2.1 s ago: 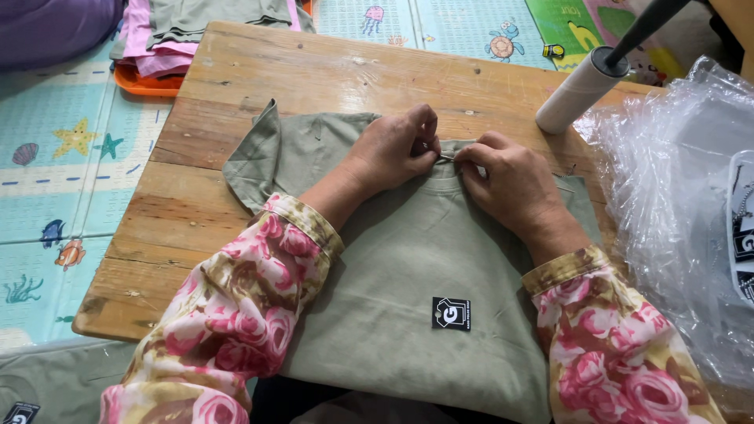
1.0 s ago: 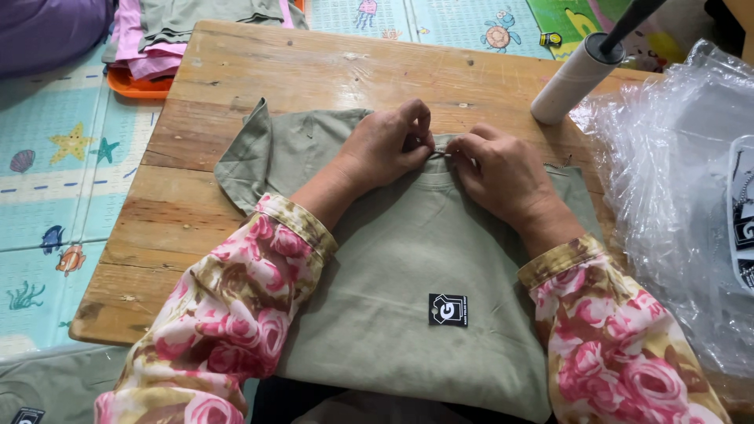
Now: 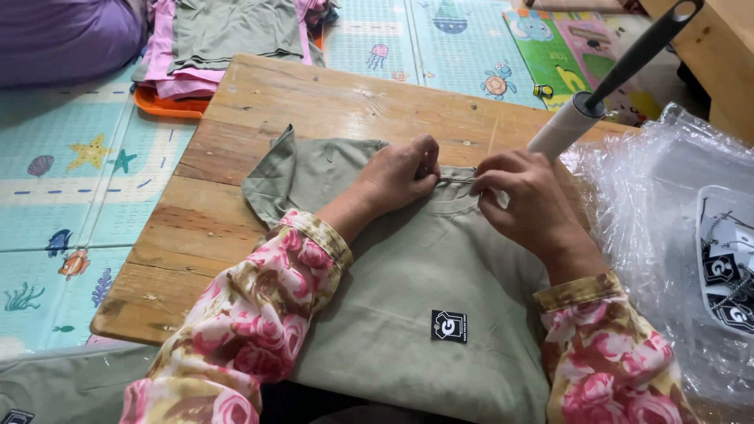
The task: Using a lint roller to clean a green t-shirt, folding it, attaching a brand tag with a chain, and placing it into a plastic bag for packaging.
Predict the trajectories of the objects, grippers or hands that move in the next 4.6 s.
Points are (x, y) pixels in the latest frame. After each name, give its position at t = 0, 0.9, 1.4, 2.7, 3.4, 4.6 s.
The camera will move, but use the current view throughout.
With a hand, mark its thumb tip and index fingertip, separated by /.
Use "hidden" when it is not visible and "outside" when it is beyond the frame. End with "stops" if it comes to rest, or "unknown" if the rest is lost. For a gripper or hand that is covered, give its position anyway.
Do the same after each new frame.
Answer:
right hand: (480, 194)/(476, 194) (483, 185)/(478, 178) (476, 191)/(472, 184) (470, 190)/(463, 185) (473, 190)/(474, 185) (477, 189)/(474, 184)

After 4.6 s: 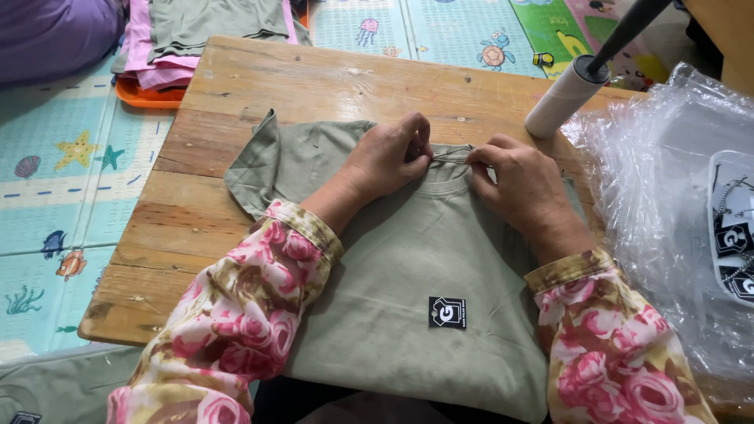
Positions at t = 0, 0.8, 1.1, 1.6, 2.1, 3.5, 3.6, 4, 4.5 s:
green t-shirt with black logo label: (410, 265) (412, 264) (412, 264) (412, 264) (412, 264) (420, 269) (419, 270) (436, 281) (426, 268)
thin wooden stick: hidden hidden hidden hidden hidden (465, 133) (473, 124) (748, 156) outside
dark ball chain: (449, 158) (448, 156) (449, 152) (448, 152) (450, 150) (456, 145) (464, 137) (750, 117) outside
left hand: (428, 163)/(427, 143) (432, 160)/(433, 142) (431, 159)/(429, 139) (429, 159)/(428, 137) (428, 159)/(427, 139) (429, 159)/(428, 144) (426, 153)/(427, 143) (483, 148)/(478, 142) (733, 229)/outside
right hand: (472, 167)/(469, 162) (468, 165)/(463, 159) (474, 165)/(468, 161) (471, 168)/(469, 163) (471, 165)/(474, 161) (475, 152)/(479, 146) (487, 140)/(487, 138) outside outside

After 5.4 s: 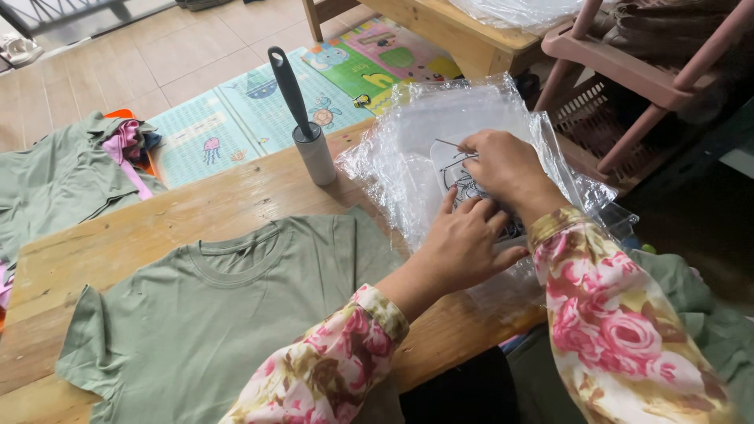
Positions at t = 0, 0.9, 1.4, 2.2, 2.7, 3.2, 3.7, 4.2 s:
green t-shirt with black logo label: (230, 339) (230, 339) (230, 339) (230, 339) (262, 348) (266, 340) stops
thin wooden stick: (454, 144) (547, 47) (523, 66) (274, 219) (266, 217) (260, 215) (281, 186) (293, 172)
dark ball chain: hidden (490, 117) (499, 130) (293, 253) (274, 239) (259, 227) (277, 232) (270, 219)
left hand: (525, 251)/(504, 222) (527, 248)/(505, 213) (499, 220)/(492, 187) (265, 231)/(267, 219) (244, 255)/(241, 236) (247, 243)/(247, 240) (250, 245)/(244, 213) (254, 247)/(259, 232)
right hand: (466, 160)/(462, 149) (510, 71)/(514, 70) (493, 90)/(492, 92) (278, 242)/(271, 226) (267, 233)/(262, 229) (269, 226)/(264, 222) (264, 188)/(262, 188) (277, 176)/(280, 174)

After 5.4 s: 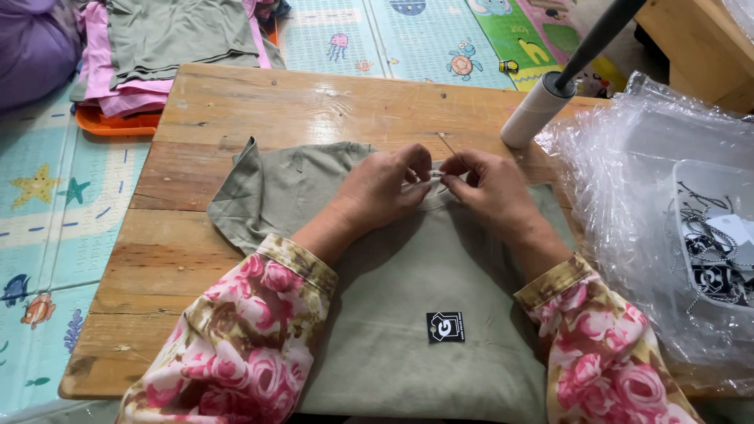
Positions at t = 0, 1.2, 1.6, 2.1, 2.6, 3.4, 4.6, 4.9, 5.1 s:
thin wooden stick: (452, 152) (438, 150) (438, 151) (430, 160) (432, 159) (429, 160) (525, 128) (531, 117) (519, 129)
dark ball chain: (436, 175) (513, 169) (513, 170) (505, 176) (508, 177) (504, 178) (472, 152) (464, 155) (465, 163)
left hand: (426, 190)/(426, 171) (411, 175)/(416, 153) (413, 176)/(416, 145) (413, 178)/(410, 140) (412, 172)/(415, 137) (403, 177)/(413, 128) (437, 170)/(444, 167) (416, 172)/(422, 160) (416, 175)/(418, 166)
right hand: (446, 179)/(440, 170) (438, 167)/(435, 161) (438, 167)/(435, 161) (429, 178)/(428, 174) (433, 173)/(430, 169) (428, 176)/(427, 175) (504, 131)/(504, 132) (515, 130)/(516, 129) (509, 148)/(509, 146)

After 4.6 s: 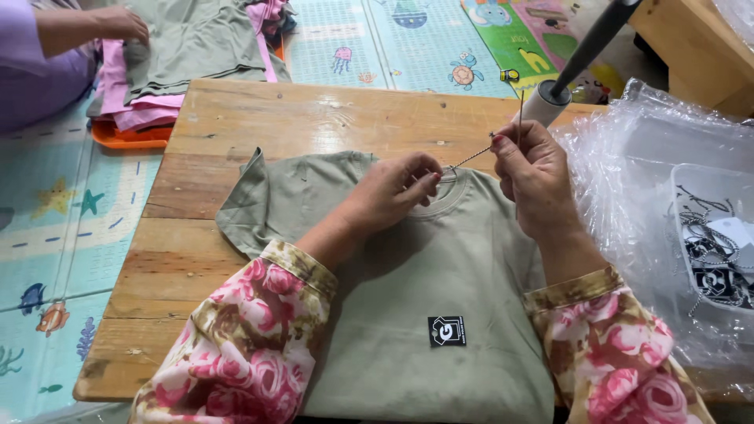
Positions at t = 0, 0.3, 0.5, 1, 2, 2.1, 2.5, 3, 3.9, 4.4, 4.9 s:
thin wooden stick: (520, 135) (526, 125) (515, 137) (444, 164) (429, 158) (427, 159) (435, 160) (426, 163) (435, 161) (428, 163) (428, 166)
dark ball chain: (469, 159) (462, 162) (463, 170) (429, 185) (497, 178) stops
left hand: (435, 177)/(442, 174) (415, 179)/(420, 168) (415, 183)/(417, 174) (424, 193)/(425, 178) (412, 181)/(411, 172) (412, 179)/(411, 172) (412, 185)/(415, 160) (410, 184)/(408, 154) (407, 182)/(416, 138) (409, 185)/(410, 124) (412, 186)/(415, 130)
right hand: (499, 139)/(499, 139) (511, 138)/(512, 136) (506, 155)/(506, 153) (436, 191)/(432, 184) (430, 179)/(428, 172) (430, 179)/(427, 174) (430, 177)/(427, 174) (423, 183)/(426, 180) stops

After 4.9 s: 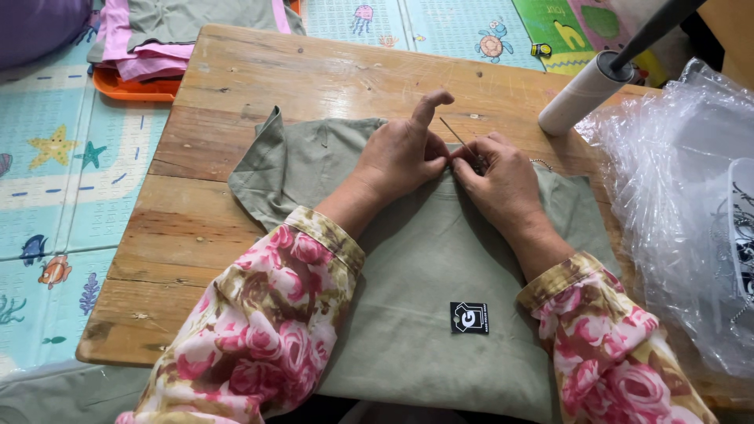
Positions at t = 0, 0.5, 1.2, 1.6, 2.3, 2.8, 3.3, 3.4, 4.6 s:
thin wooden stick: (461, 140) (457, 139) (549, 130) (578, 102) (475, 137) (541, 135) (593, 110) (576, 118) (475, 150)
dark ball chain: (537, 161) (539, 162) (496, 143) (500, 147) (462, 158) (493, 155) (530, 164) (531, 166) (465, 144)
left hand: (442, 162)/(452, 98) (443, 161)/(450, 107) (483, 181)/(491, 118) (449, 153)/(450, 145) (454, 166)/(457, 145) (490, 186)/(490, 138) (459, 152)/(463, 149) (458, 158)/(461, 155) (442, 163)/(439, 150)
right hand: (455, 162)/(455, 156) (459, 162)/(455, 155) (523, 118)/(519, 118) (557, 110)/(557, 115) (465, 177)/(459, 162) (510, 134)/(511, 128) (565, 114)/(570, 116) (552, 125)/(549, 127) (477, 162)/(480, 152)

